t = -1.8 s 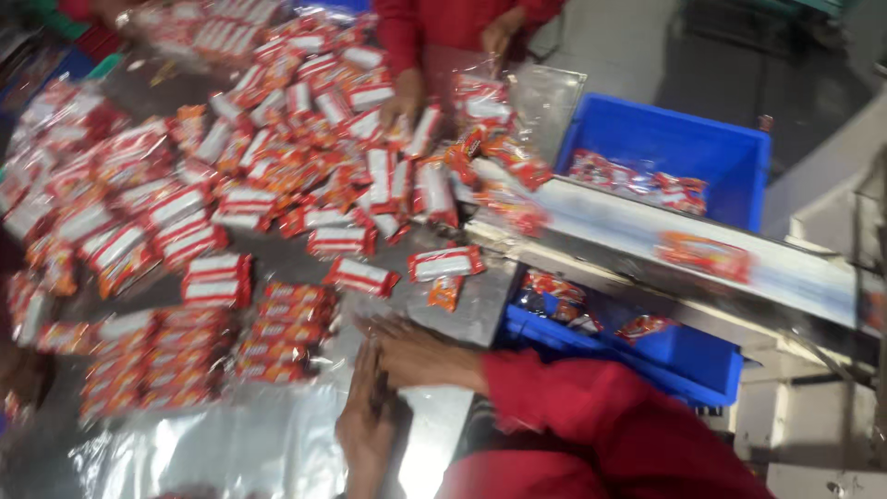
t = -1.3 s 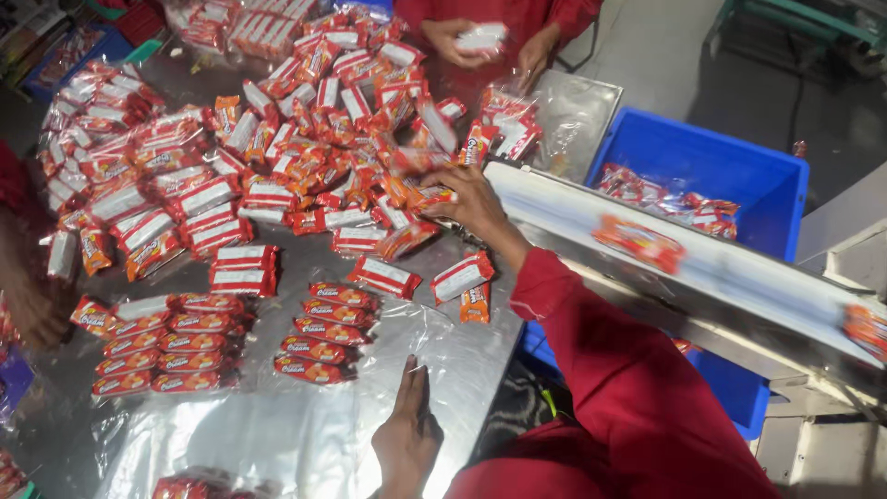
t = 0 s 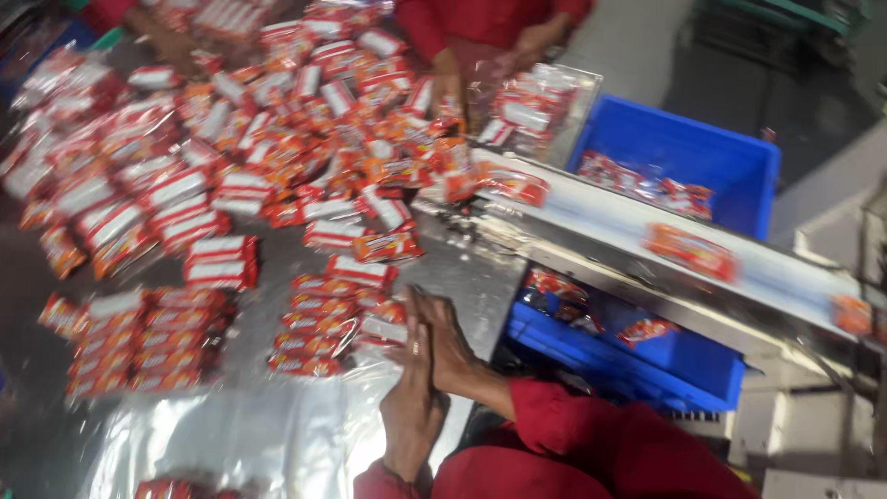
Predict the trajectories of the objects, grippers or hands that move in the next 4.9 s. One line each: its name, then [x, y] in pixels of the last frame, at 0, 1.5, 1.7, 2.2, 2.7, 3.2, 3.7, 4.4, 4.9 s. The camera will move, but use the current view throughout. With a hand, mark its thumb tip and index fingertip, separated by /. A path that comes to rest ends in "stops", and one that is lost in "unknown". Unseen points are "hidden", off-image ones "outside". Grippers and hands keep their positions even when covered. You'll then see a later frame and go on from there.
clear plastic bag: [340, 330] [355, 335] [341, 330] [305, 333] [304, 344] [179, 320] stops
bunch of orange biscuit packets: [308, 349] [308, 349] [308, 349] [308, 349] [266, 358] hidden hidden hidden hidden
bunch of orange biscuit packets: [384, 326] [382, 326] [382, 326] [382, 326] [314, 328] hidden hidden hidden hidden
bunch of orange biscuit packets: hidden [493, 253] [434, 353] [413, 348] [350, 361] hidden hidden hidden hidden
bunch of orange biscuit packets: hidden hidden hidden hidden hidden hidden [434, 313] [568, 175] [423, 309]
left hand: [433, 388]/[417, 329] [411, 388]/[401, 356] [403, 387]/[382, 354] [374, 374]/[336, 337] [404, 399]/[377, 346] [340, 469]/[330, 453] [341, 451]/[338, 427] [373, 411]/[370, 409] [372, 391]/[373, 391]
right hand: [401, 348]/[409, 297] [493, 283]/[483, 228] [457, 363]/[458, 326] [419, 366]/[423, 341] [407, 371]/[402, 347] [314, 330]/[289, 298] [463, 332]/[446, 313] [568, 209]/[580, 160] [438, 345]/[423, 292]

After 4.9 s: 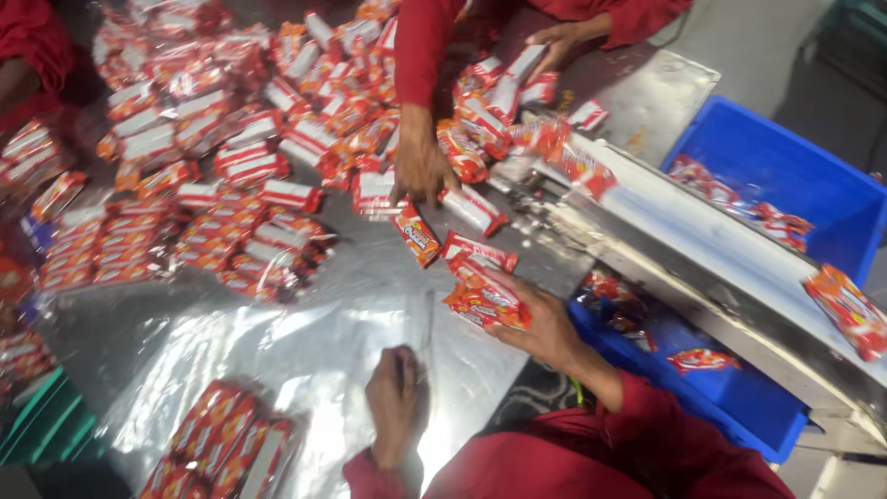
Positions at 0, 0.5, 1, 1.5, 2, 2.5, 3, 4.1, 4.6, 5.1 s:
clear plastic bag: [388, 340] [397, 367] [462, 341] [449, 332] [456, 318] [455, 293] [430, 284] [443, 271] [475, 270] [466, 258]
bunch of orange biscuit packets: [485, 297] [449, 337] [444, 322] [443, 312] [443, 312] [443, 312] [424, 251] [487, 230] stops
bunch of orange biscuit packets: hidden hidden hidden hidden [642, 179] [494, 309] [406, 295] [444, 272] stops
bunch of orange biscuit packets: hidden hidden hidden hidden hidden hidden hidden [656, 162] [506, 291] [491, 261]
left hand: [412, 363]/[412, 363] [394, 355]/[390, 343] [462, 390]/[469, 355] [455, 405]/[450, 365] [469, 385]/[465, 338] [477, 358]/[458, 305] [480, 370]/[488, 318] [469, 355]/[467, 302] [509, 361]/[523, 302] [487, 329]/[488, 305]
right hand: [489, 335]/[486, 278] [464, 358]/[454, 304] [457, 344]/[467, 305] [459, 286]/[444, 254] [611, 208]/[632, 165] [492, 327]/[503, 295] [455, 327]/[445, 285] [630, 205]/[662, 143] [507, 308]/[518, 267] [684, 257]/[687, 224]

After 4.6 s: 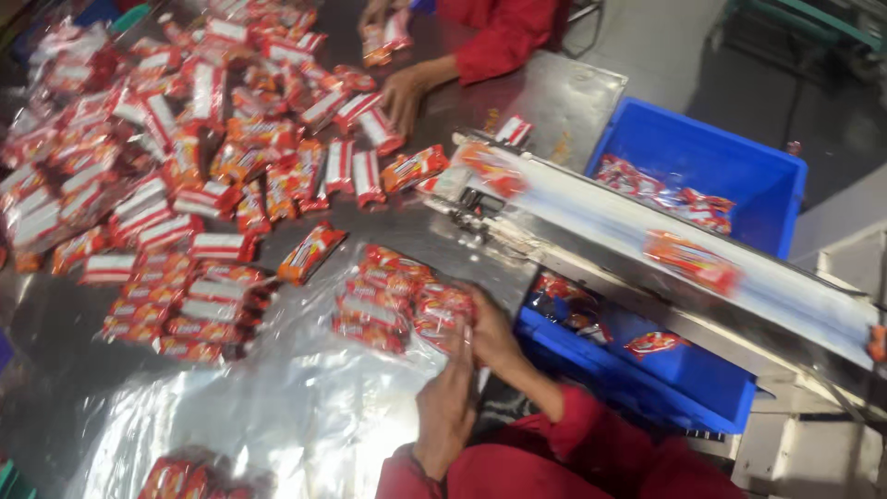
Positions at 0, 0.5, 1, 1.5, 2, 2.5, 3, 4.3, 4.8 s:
clear plastic bag: [395, 302] [393, 290] [389, 298] [355, 297] [297, 296] [271, 306] stops
clear plastic bag: hidden hidden hidden hidden hidden hidden hidden [366, 378] [402, 366]
bunch of orange biscuit packets: [443, 313] [420, 288] [420, 288] [420, 288] [330, 273] hidden hidden hidden hidden
bunch of orange biscuit packets: hidden [596, 230] [525, 293] [428, 346] [319, 313] hidden hidden hidden hidden
bunch of orange biscuit packets: hidden hidden hidden hidden hidden [547, 205] [526, 215] [393, 332] [486, 276]
left hand: [459, 381]/[460, 321] [435, 353]/[432, 329] [431, 358]/[414, 320] [436, 367]/[415, 310] [430, 392]/[389, 358] [418, 379]/[414, 374] [431, 396]/[423, 388] [341, 364]/[340, 362] [430, 434]/[403, 411]
right hand: [451, 329]/[457, 286] [600, 253]/[596, 222] [526, 314]/[517, 265] [452, 364]/[438, 316] [395, 336]/[364, 292] [552, 225]/[549, 195] [543, 234]/[538, 192] [416, 366]/[412, 301] [495, 314]/[493, 261]

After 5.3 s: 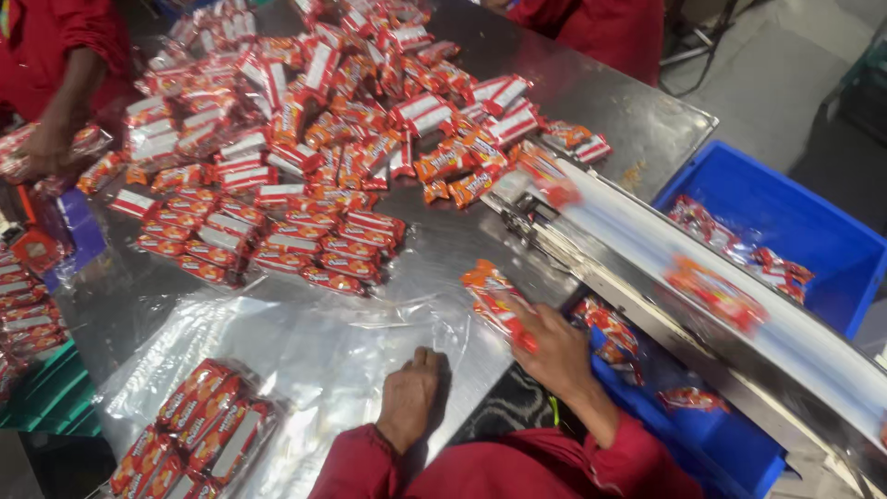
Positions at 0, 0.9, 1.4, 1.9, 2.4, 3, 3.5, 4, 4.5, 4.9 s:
clear plastic bag: [423, 326] [386, 317] [416, 294] [451, 286] [469, 283] [455, 289] [460, 313] [420, 264] [423, 276] [428, 268]
bunch of orange biscuit packets: [500, 305] [430, 309] [463, 319] [464, 291] [474, 277] [474, 277] [471, 284] [431, 239] stops
bunch of orange biscuit packets: hidden hidden hidden hidden [634, 225] [470, 310] [436, 311] [401, 271] stops
bunch of orange biscuit packets: hidden hidden hidden hidden hidden hidden hidden [603, 209] [658, 205] [556, 155]
left hand: [443, 374]/[439, 367] [378, 314]/[380, 312] [436, 352]/[440, 297] [458, 346]/[464, 328] [462, 344]/[468, 315] [471, 359]/[462, 306] [516, 416]/[541, 395] [443, 345]/[454, 300] [440, 338]/[448, 296] [441, 337]/[451, 295]
right hand: [513, 340]/[509, 292] [433, 348]/[452, 289] [463, 353]/[475, 314] [478, 328]/[495, 289] [615, 258]/[635, 242] [478, 343]/[497, 311] [450, 342]/[470, 303] [569, 255]/[578, 223] [633, 238]/[651, 210] [548, 204]/[554, 163]

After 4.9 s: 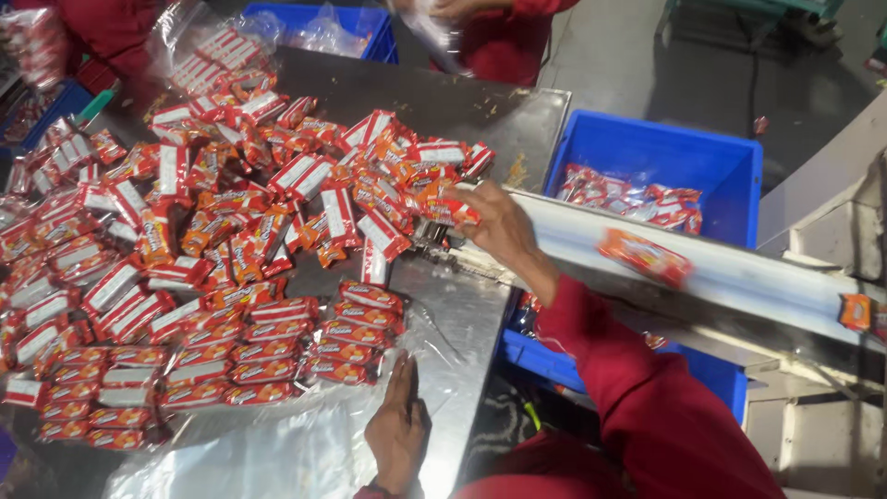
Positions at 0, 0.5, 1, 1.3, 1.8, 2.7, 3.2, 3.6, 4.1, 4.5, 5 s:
clear plastic bag: [371, 340] [362, 344] [359, 349] [369, 342] [374, 327] [363, 353] [315, 358] [236, 352] stops
clear plastic bag: hidden hidden hidden hidden hidden hidden hidden hidden hidden [370, 430] [394, 394]
bunch of orange biscuit packets: [446, 202] [429, 338] [392, 337] [405, 325] [405, 325] [401, 327] hidden hidden hidden hidden hidden
bunch of orange biscuit packets: hidden hidden hidden [512, 227] [489, 330] [425, 358] hidden hidden hidden hidden hidden
bunch of orange biscuit packets: hidden hidden hidden hidden hidden hidden hidden hidden [424, 225] [465, 196] [418, 300]
left hand: [413, 398]/[408, 350] [422, 411]/[402, 352] [433, 375]/[414, 329] [410, 380]/[397, 356] [434, 385]/[412, 343] [468, 366]/[453, 320] [369, 431]/[363, 434] [390, 426]/[369, 418] [424, 428]/[400, 409] [393, 439]/[396, 428] [400, 402]/[399, 403]
right hand: [468, 227]/[458, 187] [477, 322]/[459, 274] [440, 330]/[447, 297] [523, 243]/[523, 206] [473, 327]/[465, 303] [464, 371]/[457, 346] [392, 378]/[378, 352] [469, 367]/[449, 338] [431, 243]/[429, 207] [483, 225]/[480, 186] [421, 334]/[422, 274]

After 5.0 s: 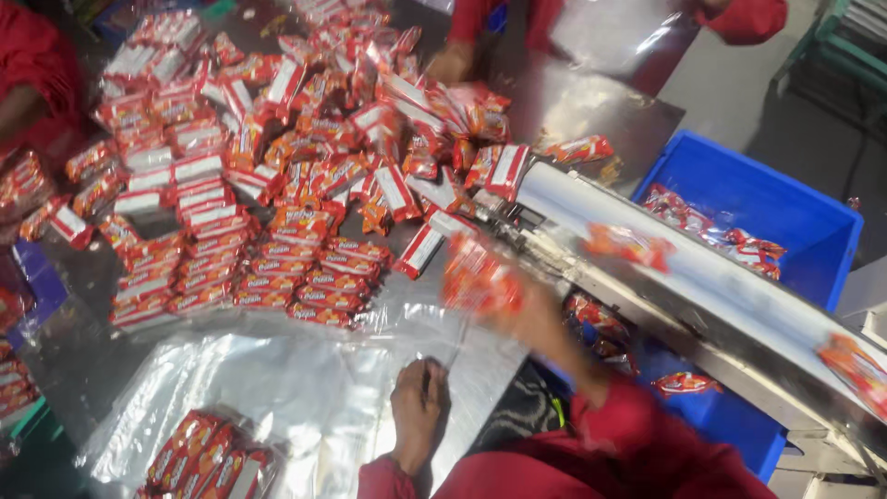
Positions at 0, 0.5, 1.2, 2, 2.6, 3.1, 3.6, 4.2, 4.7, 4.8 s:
clear plastic bag: [430, 360] [388, 360] [436, 355] [472, 318] [458, 322] [426, 310] [461, 318] [457, 312] [464, 321] [447, 311]
bunch of orange biscuit packets: [481, 277] [402, 338] [437, 361] [468, 303] [468, 303] [426, 287] [464, 288] [464, 288] [464, 288] [447, 286]
bunch of orange biscuit packets: hidden hidden hidden [624, 228] [488, 366] [410, 334] [445, 331] stops
bunch of orange biscuit packets: hidden hidden hidden hidden hidden hidden [624, 233] [680, 213] [505, 333] [482, 311]
left hand: [435, 369]/[432, 370] [389, 344]/[390, 341] [472, 429]/[481, 369] [483, 371]/[473, 347] [475, 404]/[461, 346] [472, 395]/[489, 344] [479, 376]/[508, 357] [492, 399]/[477, 334] [508, 409]/[520, 347] [499, 392]/[507, 331]
right hand: [477, 311]/[493, 254] [410, 373]/[424, 311] [459, 374]/[460, 326] [610, 242]/[619, 210] [485, 395]/[496, 342] [468, 361]/[468, 336] [636, 261]/[643, 221] [648, 245]/[686, 181] [517, 341]/[519, 294] [487, 328]/[508, 282]

